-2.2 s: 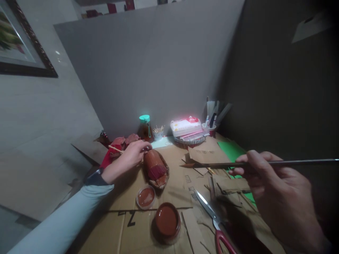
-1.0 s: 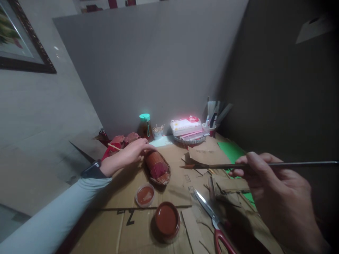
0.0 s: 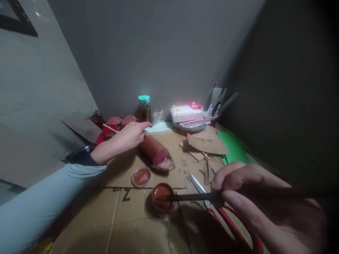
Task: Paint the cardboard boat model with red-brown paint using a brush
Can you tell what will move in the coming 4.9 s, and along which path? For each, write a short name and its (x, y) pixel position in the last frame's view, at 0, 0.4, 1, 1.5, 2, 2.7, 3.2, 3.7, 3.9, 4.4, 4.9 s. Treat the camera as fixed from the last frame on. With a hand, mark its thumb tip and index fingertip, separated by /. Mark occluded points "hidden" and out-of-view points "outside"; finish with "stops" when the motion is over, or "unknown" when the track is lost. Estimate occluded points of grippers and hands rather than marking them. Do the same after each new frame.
long dark-handled paintbrush: (238, 196) (233, 190) (231, 175) (246, 154) (211, 129) (203, 131) (203, 132) (204, 132) (202, 136) (203, 130) (206, 133)
left hand: (145, 132)/(152, 129) (146, 133)/(152, 132) (148, 133)/(151, 133) (150, 134)/(151, 132) (149, 138)/(151, 130) stops
right hand: (223, 184)/(227, 197) (216, 180)/(223, 193) (210, 168)/(215, 181) (227, 142)/(231, 155) (182, 137)/(190, 145) (180, 136)/(190, 142) (180, 137)/(187, 143) (181, 137)/(186, 142) (175, 142)/(181, 148) (177, 138)/(183, 144) (181, 139)/(185, 146)

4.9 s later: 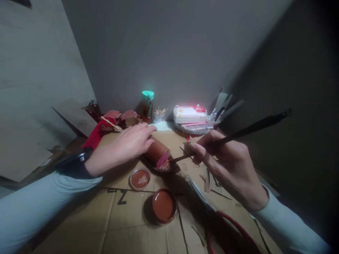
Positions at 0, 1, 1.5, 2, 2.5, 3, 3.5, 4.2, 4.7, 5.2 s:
long dark-handled paintbrush: (222, 141) (240, 144) (242, 149) (245, 152) (241, 151) (249, 156) (247, 154) (248, 158) (237, 154) (213, 158)
right hand: (192, 145)/(194, 152) (206, 150)/(210, 158) (211, 156)/(215, 159) (215, 154)/(223, 156) (208, 153)/(221, 160) (217, 152)/(225, 162) (213, 145)/(227, 167) (213, 147)/(229, 176) (223, 156)/(227, 157) (196, 168)/(202, 170)

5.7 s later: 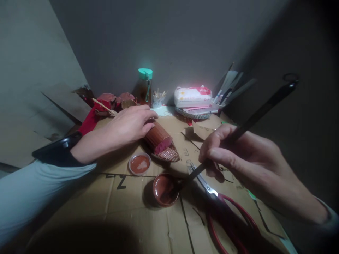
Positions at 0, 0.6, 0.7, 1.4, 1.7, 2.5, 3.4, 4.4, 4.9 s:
long dark-handled paintbrush: (228, 142) (234, 144) (229, 150) (238, 108) (236, 107) (239, 108) (250, 116) (247, 114) (228, 117)
right hand: (205, 148)/(216, 157) (229, 133)/(229, 141) (223, 139)/(225, 148) (218, 108)/(229, 113) (214, 112)/(224, 115) (214, 114)/(226, 116) (233, 116)/(240, 112) (221, 120)/(222, 120) (204, 125)/(207, 126)

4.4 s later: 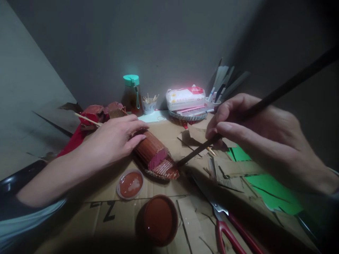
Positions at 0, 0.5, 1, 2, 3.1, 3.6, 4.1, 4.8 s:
long dark-handled paintbrush: (249, 114) (225, 120) (226, 125) (237, 132) (261, 192) (264, 180) (260, 170) (228, 148)
right hand: (216, 124)/(218, 124) (196, 134)/(200, 133) (200, 136)/(201, 131) (213, 137)/(216, 136) (264, 180)/(272, 200) (267, 170)/(274, 180) (261, 164)/(269, 166) (190, 152)/(206, 166)

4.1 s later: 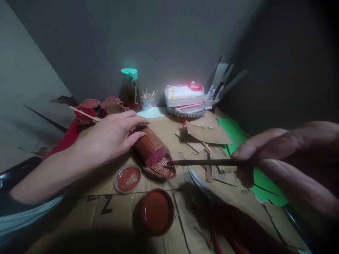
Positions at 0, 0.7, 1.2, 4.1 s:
long dark-handled paintbrush: (254, 163) (225, 142) (235, 167) outside
right hand: (256, 157)/(263, 160) (188, 146)/(203, 160) (198, 162)/(210, 177) unknown

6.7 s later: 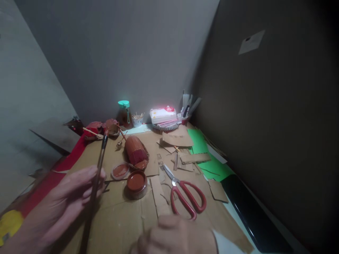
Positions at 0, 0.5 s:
long dark-handled paintbrush: (95, 189) (86, 190)
left hand: (105, 177)/(102, 172) (93, 173)/(93, 168)
right hand: outside (178, 151)/(175, 153)

